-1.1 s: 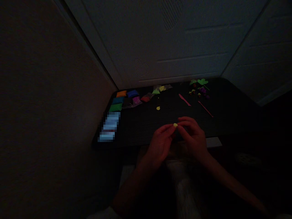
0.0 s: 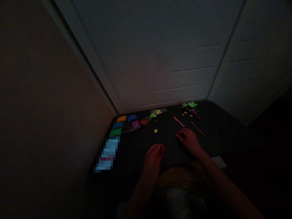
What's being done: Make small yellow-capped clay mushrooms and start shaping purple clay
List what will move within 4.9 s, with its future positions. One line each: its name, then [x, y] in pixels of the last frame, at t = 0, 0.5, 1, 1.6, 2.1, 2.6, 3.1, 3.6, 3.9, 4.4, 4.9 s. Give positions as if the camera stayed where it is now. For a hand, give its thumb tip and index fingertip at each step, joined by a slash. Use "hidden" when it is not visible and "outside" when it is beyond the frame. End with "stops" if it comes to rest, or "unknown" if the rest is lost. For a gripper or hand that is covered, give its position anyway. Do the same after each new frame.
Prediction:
clear bag of red-brown clay: [145, 122] [146, 121] [146, 120] [175, 141] [177, 152] [173, 155] [171, 159] [170, 158] [170, 158] [168, 157] [171, 159]
left hand: [160, 145]/[162, 146] [149, 124]/[146, 119] [149, 118]/[148, 116] [167, 150]/[167, 133] [169, 157]/[174, 142] [169, 163]/[171, 146] [168, 170]/[166, 148] [168, 164]/[166, 149] [168, 166]/[166, 150] [168, 164]/[167, 150] [169, 164]/[168, 152]
right hand: [177, 136]/[177, 135] [186, 140]/[184, 137] [186, 141]/[184, 139] [188, 146]/[185, 140] [190, 157]/[179, 153] [183, 159]/[176, 152] [182, 164]/[172, 155] [185, 161]/[172, 156] [180, 168]/[170, 156] [185, 164]/[170, 160] [178, 167]/[169, 157]

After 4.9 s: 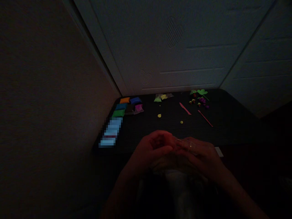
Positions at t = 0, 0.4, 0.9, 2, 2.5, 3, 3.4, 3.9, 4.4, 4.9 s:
clear bag of red-brown clay: [176, 144] [174, 143] [173, 144] [170, 146] [171, 147] [166, 144] [148, 115] [153, 104] stops
small red-brown clay piece: hidden hidden hidden hidden hidden [195, 144] [188, 126] [187, 131] [178, 124] [172, 127]
left hand: [173, 149]/[172, 137] [174, 146]/[172, 138] [173, 148]/[173, 137] [173, 154]/[175, 140] [173, 155]/[173, 142] [162, 150]/[163, 138] [147, 118]/[144, 114] [151, 100]/[149, 98] [176, 125]/[177, 122] [172, 127]/[171, 125]
right hand: [181, 152]/[172, 142] [182, 150]/[172, 141] [184, 154]/[173, 145] [177, 154]/[171, 150] [179, 155]/[172, 150] [199, 141]/[196, 141] [192, 127]/[187, 126] [191, 127]/[190, 127] [187, 125]/[182, 119] [174, 130]/[171, 124]

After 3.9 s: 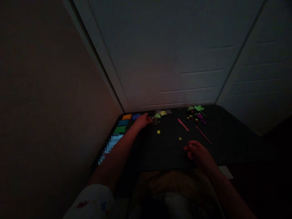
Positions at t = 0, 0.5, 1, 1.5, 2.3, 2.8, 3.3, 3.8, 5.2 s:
small red-brown clay piece: [185, 148] [176, 141] [170, 144] [169, 147] hidden hidden hidden hidden hidden
left hand: [151, 117]/[149, 115] [174, 142]/[175, 139] [170, 145]/[169, 142] [165, 140]/[168, 141] [150, 135]/[163, 130] [149, 136]/[162, 131] [150, 135]/[163, 131] [153, 135]/[167, 131] [153, 136]/[167, 132]
right hand: [189, 145]/[188, 144] [185, 143]/[180, 136] [173, 147]/[169, 141] [171, 150]/[169, 148] [163, 177]/[158, 156] [163, 179]/[157, 158] [164, 170]/[159, 153] [167, 166]/[162, 150] [165, 176]/[158, 156]

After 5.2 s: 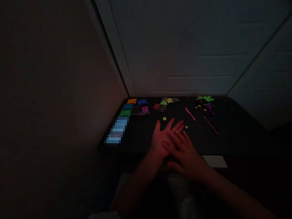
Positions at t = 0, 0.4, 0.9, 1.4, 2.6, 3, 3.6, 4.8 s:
right hand: [169, 159]/[164, 140] [171, 154]/[167, 138] [171, 155]/[167, 138] [169, 155]/[166, 138] [169, 154]/[166, 136] [169, 154]/[166, 135] [167, 156]/[165, 137] [170, 152]/[168, 133]

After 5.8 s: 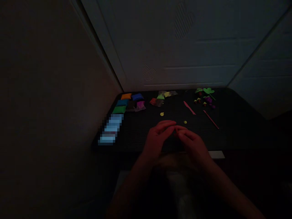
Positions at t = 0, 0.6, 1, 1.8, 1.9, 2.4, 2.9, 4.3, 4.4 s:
small red-brown clay piece: [176, 129] [177, 139] [177, 139] [176, 138] [176, 138] [176, 137] [177, 136] [189, 130] [192, 128]
left hand: [173, 128]/[175, 124] [178, 134]/[175, 121] [180, 136]/[175, 121] [179, 136]/[174, 120] [180, 135]/[175, 120] [180, 135]/[175, 120] [179, 136]/[175, 121] [189, 132]/[188, 128] [189, 129]/[188, 124]
right hand: [179, 135]/[176, 137] [178, 148]/[178, 129] [177, 147]/[175, 132] [177, 143]/[175, 132] [178, 143]/[175, 132] [178, 143]/[177, 132] [177, 143]/[177, 130] [191, 136]/[189, 132] [196, 132]/[194, 128]

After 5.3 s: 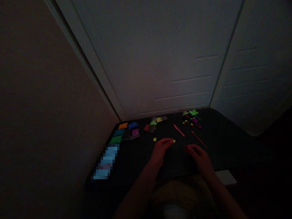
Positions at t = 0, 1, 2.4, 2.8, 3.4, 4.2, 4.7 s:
small yellow clay cone cap: [174, 141] [165, 161] [162, 157] [164, 139] stops
small red-brown clay piece: [187, 150] hidden hidden hidden [174, 146] [175, 146] hidden
pink plastic clay knife: [179, 130] [179, 130] [179, 130] [179, 130] [178, 128] [182, 143] [180, 149]
left hand: [174, 141]/[174, 139] [161, 163]/[162, 158] [160, 157]/[160, 153] [163, 140]/[165, 138] [165, 139]/[167, 136] [174, 147]/[175, 147] [174, 147]/[175, 147]
right hand: [188, 146]/[186, 147] [171, 169]/[167, 165] [176, 167]/[174, 162] [175, 148]/[174, 147] [178, 130]/[181, 130] [185, 147]/[185, 146] [184, 154]/[183, 155]

